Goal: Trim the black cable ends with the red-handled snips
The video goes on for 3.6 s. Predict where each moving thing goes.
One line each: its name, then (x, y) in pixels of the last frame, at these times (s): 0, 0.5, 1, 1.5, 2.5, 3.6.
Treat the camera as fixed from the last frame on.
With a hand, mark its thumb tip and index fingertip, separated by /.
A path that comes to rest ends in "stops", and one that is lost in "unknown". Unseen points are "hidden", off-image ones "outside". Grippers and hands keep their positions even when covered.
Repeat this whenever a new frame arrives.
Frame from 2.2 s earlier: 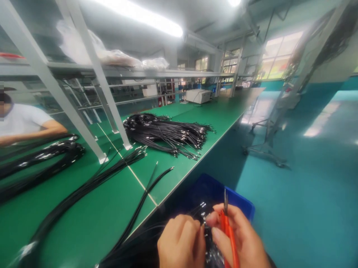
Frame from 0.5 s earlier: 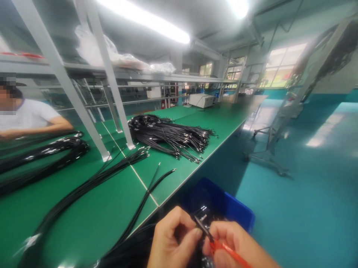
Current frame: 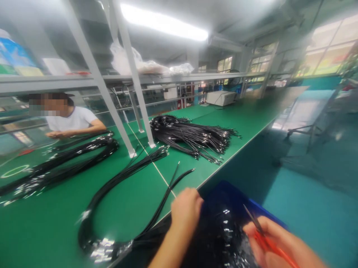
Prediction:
red-handled snips: (258, 240) (268, 230) (271, 236) (264, 235) (252, 234) (248, 229)
black cable: hidden (168, 183) (228, 223) (228, 227) (223, 224) (216, 211)
left hand: (198, 200)/(202, 204) (174, 180)/(178, 178) (229, 223)/(229, 231) (235, 231)/(232, 239) (229, 216)/(226, 232) (212, 216)/(219, 215)

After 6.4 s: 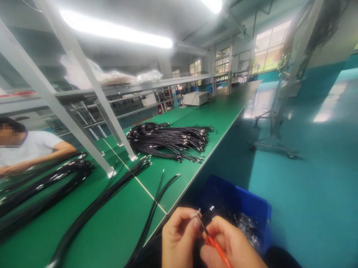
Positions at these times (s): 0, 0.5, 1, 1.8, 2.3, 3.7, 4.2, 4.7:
red-handled snips: hidden (214, 238) (233, 223) (234, 245) (229, 240) (239, 217) hidden hidden
black cable: (192, 218) (194, 218) (205, 219) (201, 219) (199, 224) (149, 230) hidden hidden
black cable: hidden hidden hidden hidden hidden hidden (163, 199) (178, 183)
left hand: (199, 216)/(199, 218) (203, 216)/(201, 219) (203, 221)/(207, 224) (202, 219)/(201, 225) (204, 227)/(204, 232) (171, 196)/(173, 196) (180, 181)/(176, 177) (183, 179)/(181, 179)

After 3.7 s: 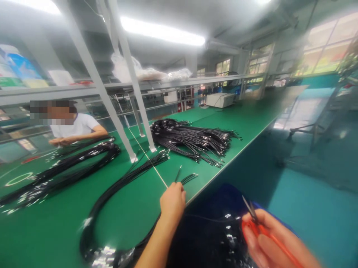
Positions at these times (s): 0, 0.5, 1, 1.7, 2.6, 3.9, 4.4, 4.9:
red-handled snips: (263, 232) hidden hidden (245, 214) hidden (242, 218) (237, 225) (227, 231)
black cable: hidden (175, 193) (192, 182) (219, 211) (217, 217) (212, 212) (209, 211) (198, 207)
left hand: (184, 192)/(185, 192) (194, 180)/(190, 175) (197, 179)/(196, 178) (219, 211)/(222, 221) (219, 206)/(218, 218) (218, 215)/(213, 224) (215, 212)/(208, 223) (203, 207)/(202, 210)

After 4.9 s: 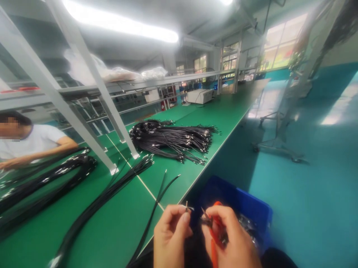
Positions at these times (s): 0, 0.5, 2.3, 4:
red-handled snips: (213, 231) (203, 239) (228, 230) hidden
black cable: (185, 212) (187, 215) (198, 216) (197, 219)
left hand: (189, 212)/(189, 214) (191, 218)/(190, 219) (198, 215)/(202, 223) (202, 219)/(196, 225)
right hand: (208, 229)/(204, 218) (188, 244)/(193, 238) (207, 223)/(214, 215) unknown

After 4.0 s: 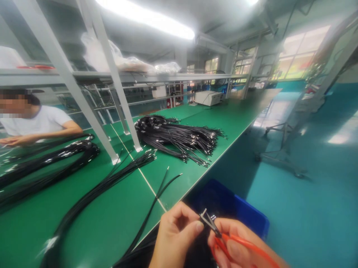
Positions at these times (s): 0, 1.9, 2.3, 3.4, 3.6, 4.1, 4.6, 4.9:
red-handled snips: hidden (233, 218) (232, 227) (223, 231) stops
black cable: (158, 191) (176, 175) (208, 230) (202, 224) stops
left hand: (203, 222)/(195, 227) (183, 175)/(182, 176) (213, 234)/(204, 236) (203, 220)/(206, 232) (200, 216)/(201, 228) (205, 218)/(203, 223) (205, 219)/(204, 226) (201, 216)/(201, 227)

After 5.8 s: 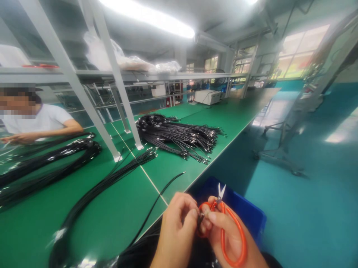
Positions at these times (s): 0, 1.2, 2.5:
left hand: (196, 208)/(197, 218) (200, 212)/(197, 221) (200, 218)/(196, 228)
right hand: (210, 211)/(209, 203) (202, 201)/(211, 196) (201, 205)/(207, 197)

